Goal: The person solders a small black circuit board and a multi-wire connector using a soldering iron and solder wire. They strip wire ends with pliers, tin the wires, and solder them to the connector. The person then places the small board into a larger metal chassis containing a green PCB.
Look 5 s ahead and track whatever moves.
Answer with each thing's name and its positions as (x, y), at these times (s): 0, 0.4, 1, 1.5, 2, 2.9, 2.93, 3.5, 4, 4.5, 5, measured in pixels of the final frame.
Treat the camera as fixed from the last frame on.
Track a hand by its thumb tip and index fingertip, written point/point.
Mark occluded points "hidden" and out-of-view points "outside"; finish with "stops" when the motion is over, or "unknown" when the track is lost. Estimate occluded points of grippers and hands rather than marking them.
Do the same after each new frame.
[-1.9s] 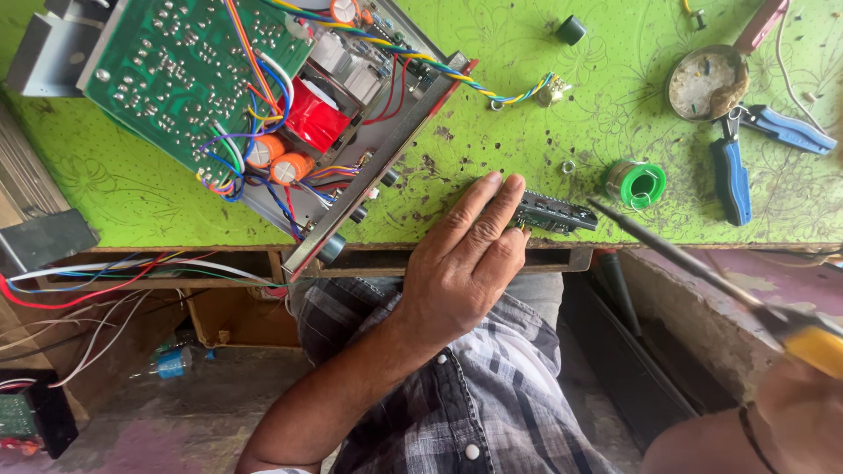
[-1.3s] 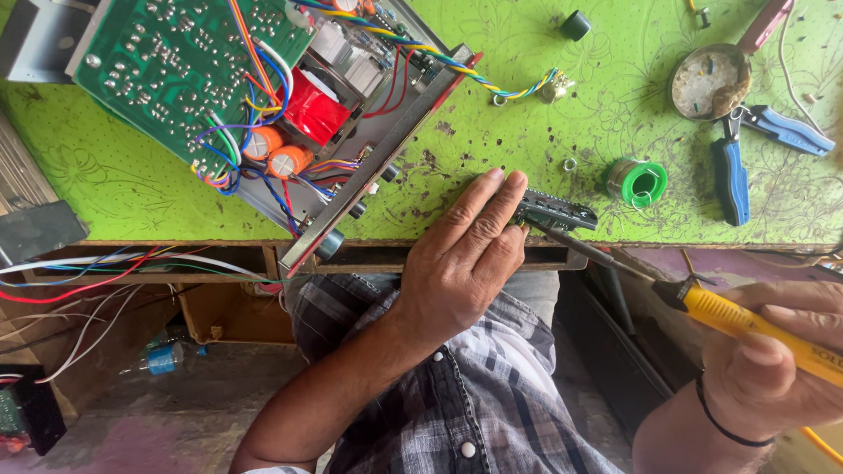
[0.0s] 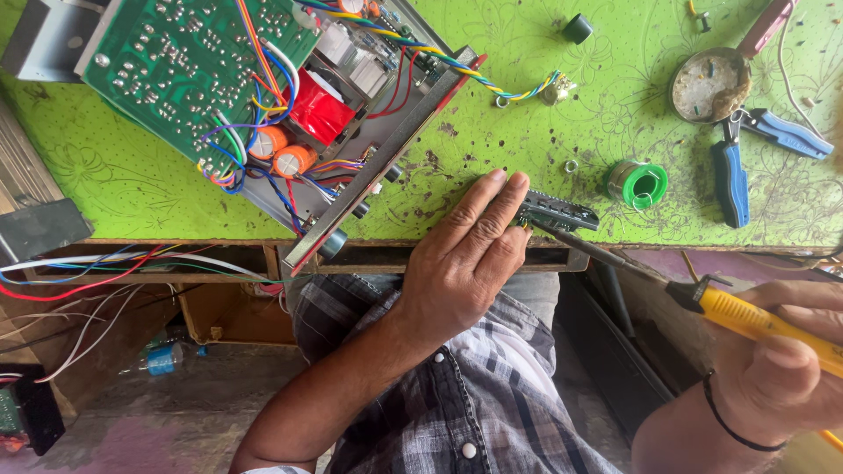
yellow-handled soldering iron: (698, 298) (694, 285) (677, 279) (678, 269) (730, 273) (718, 261) (717, 261) (726, 252) (709, 236) (707, 242) (707, 233)
small black circuit board with wires: (548, 212) (547, 202) (532, 200) (534, 191) (580, 182) (573, 182) (573, 182) (577, 171) (567, 158) (566, 162) (568, 154)
left hand: (527, 238)/(512, 226) (524, 228)/(512, 214) (511, 225)/(500, 213) (511, 217)/(501, 205) (557, 206)/(546, 194) (549, 206)/(538, 195) (549, 206)/(537, 196) (553, 197)/(544, 182) (543, 183)/(532, 168) (543, 188)/(533, 173) (545, 180)/(535, 166)
right hand: (794, 359)/(782, 308) (785, 343)/(772, 296) (762, 331)/(754, 292) (763, 317)/(753, 281) (827, 319)/(816, 277) (813, 300)/(791, 269) (812, 300)/(790, 269) (824, 295)/(801, 263) (800, 268)/(779, 243) (808, 279)/(784, 249) (804, 262)/(771, 244)

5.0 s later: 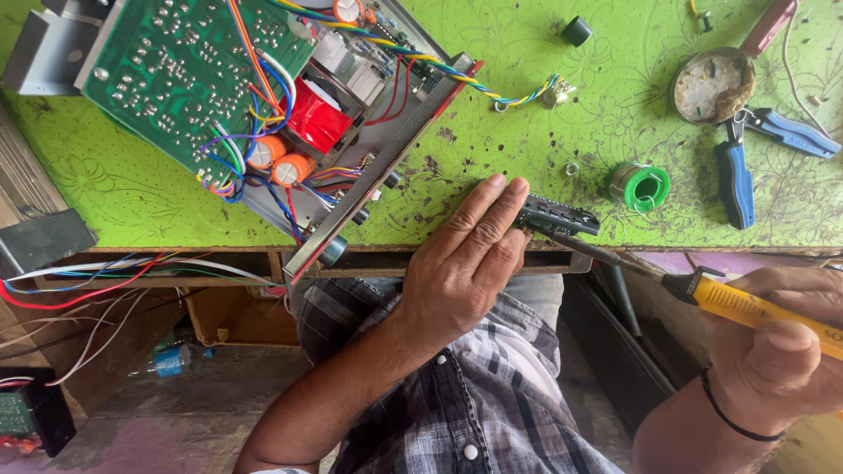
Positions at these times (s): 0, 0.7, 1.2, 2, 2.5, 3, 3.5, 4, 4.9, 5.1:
yellow-handled soldering iron: (695, 291) (717, 307) (749, 301) outside outside hidden hidden hidden hidden hidden
small black circuit board with wires: (549, 216) (561, 226) (561, 178) outside outside (194, 13) (224, 78) (217, 71) (259, 46) (286, 37)
left hand: (527, 240)/(516, 227) (538, 249)/(525, 237) (537, 206)/(519, 198) (436, 18)/outside outside (189, 73)/(158, 42) (197, 145)/(157, 100) (196, 150)/(166, 104) (281, 77)/(266, 42) (306, 73)/(293, 36)
right hand: (792, 334)/(761, 304) (833, 360)/(789, 324) outside/(839, 302) unknown

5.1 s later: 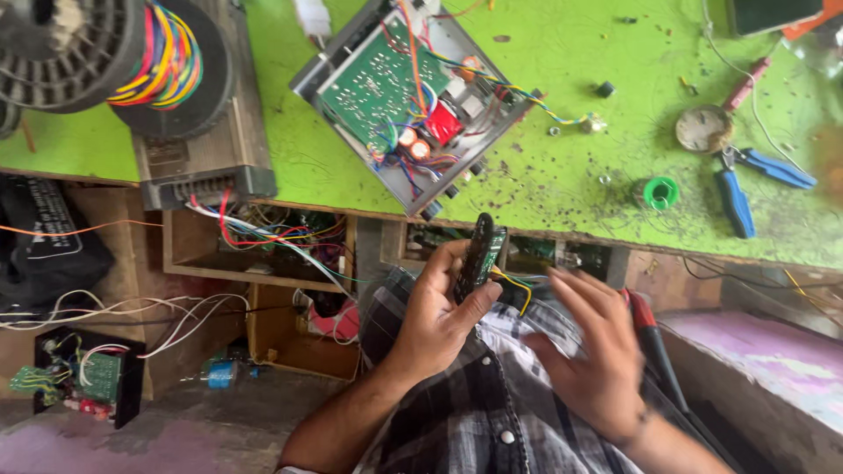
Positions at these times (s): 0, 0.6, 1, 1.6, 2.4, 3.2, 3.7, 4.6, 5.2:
small black circuit board with wires: (479, 257) (467, 301) (472, 310) (461, 308) (453, 289) (446, 299) (446, 299) (459, 304) (427, 287)
left hand: (493, 288)/(485, 256) (491, 311)/(478, 297) (489, 320)/(476, 303) (495, 309)/(479, 291) (493, 298)/(473, 286) (494, 302)/(482, 289) (496, 308)/(479, 287) (497, 308)/(484, 300) (475, 297)/(457, 288)
right hand: (539, 327)/(562, 281) (500, 312)/(501, 321) (491, 317)/(492, 316) (509, 302)/(502, 312) (515, 292)/(513, 310) (506, 301)/(503, 316) (518, 296)/(516, 318) (516, 301)/(517, 324) (517, 310)/(530, 279)

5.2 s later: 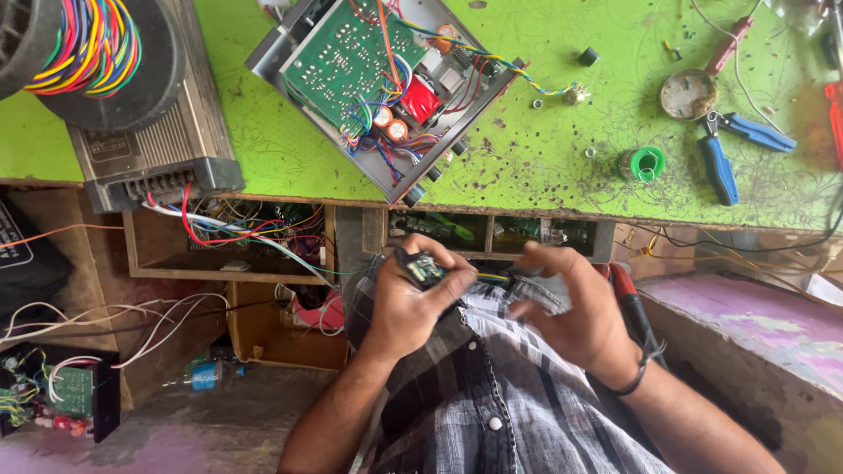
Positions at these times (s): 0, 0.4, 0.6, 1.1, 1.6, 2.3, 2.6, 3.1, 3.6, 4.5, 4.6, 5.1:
small black circuit board with wires: (421, 270) (444, 285) (454, 264) (483, 282) (519, 337) (432, 274) (485, 315) (501, 323) (489, 277) (477, 289) (474, 294) (478, 288)
blue-handled wire stripper pliers: (731, 144) (731, 144) (731, 144) (731, 144) (731, 144) (731, 144) (731, 144) (731, 144) (734, 143) (562, 392) (593, 391) (546, 303)
left hand: (472, 277)/(453, 269) (484, 288)/(466, 273) (465, 287)/(456, 255) (475, 326)/(479, 291) (524, 309)/(517, 298) (495, 279)/(495, 276) (496, 280)/(491, 218) (493, 258)/(500, 234) (499, 273)/(500, 272) (490, 266)/(488, 259) (495, 273)/(492, 266) (501, 294)/(500, 280)
right hand: (517, 288)/(528, 254) (508, 280)/(510, 294) (541, 266)/(538, 257) (537, 262)/(537, 248) (543, 282)/(543, 262) (519, 286)/(515, 263) (477, 315)/(481, 296) (508, 298)/(491, 302) (713, 173)/(738, 161) (605, 410)/(543, 373) (638, 423)/(563, 360) (540, 310)/(539, 244)

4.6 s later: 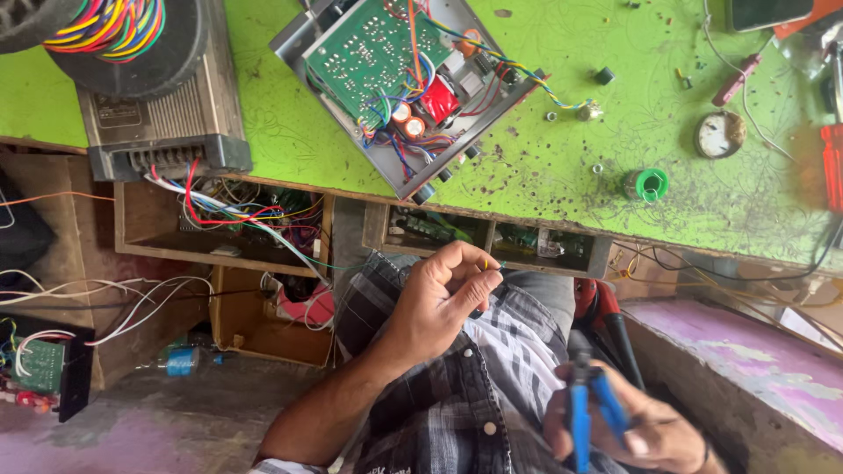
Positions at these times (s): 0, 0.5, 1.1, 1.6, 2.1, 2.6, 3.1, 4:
small black circuit board with wires: (474, 298) (479, 291) (466, 293) (465, 295) (472, 292) (458, 285) (468, 295) (465, 341)
blue-handled wire stripper pliers: (590, 402) (549, 311) (533, 317) (528, 319) (522, 320) (549, 301) (526, 306) (604, 278)
left hand: (497, 278)/(494, 272) (502, 299)/(502, 285) (494, 297)/(494, 287) (493, 299)/(491, 291) (490, 301)/(489, 299) (483, 285)/(481, 281) (490, 295)/(489, 286) (480, 297)/(482, 299)
right hand: (628, 438)/(556, 370) (537, 319)/(544, 254) (521, 325)/(521, 268) (521, 332)/(518, 275) (518, 352)/(503, 301) (518, 297)/(527, 270) (508, 314)/(509, 263) (578, 294)/(571, 272)

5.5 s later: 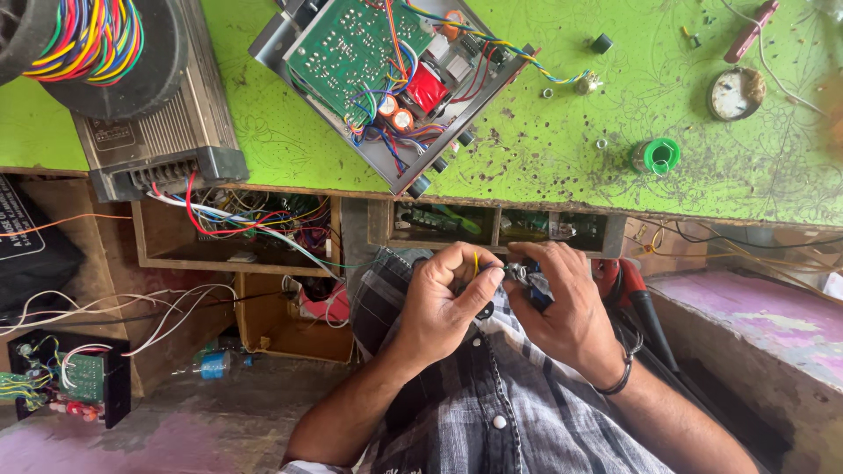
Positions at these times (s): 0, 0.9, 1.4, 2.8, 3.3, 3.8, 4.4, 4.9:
small black circuit board with wires: (483, 308) (471, 284) (470, 286) (471, 283) (410, 265) (410, 264) (409, 264) hidden
left hand: (499, 273)/(499, 270) (501, 279)/(499, 276) (497, 281)/(496, 281) (501, 283)/(503, 268) (500, 284)/(502, 271) (499, 284)/(499, 270) (500, 286)/(500, 276) (496, 288)/(502, 288)
right hand: (510, 286)/(515, 245) (518, 297)/(516, 266) (515, 305)/(514, 279) (511, 291)/(519, 248) (516, 292)/(521, 257) (513, 294)/(518, 253) (520, 304)/(519, 270) (537, 310)/(527, 289)

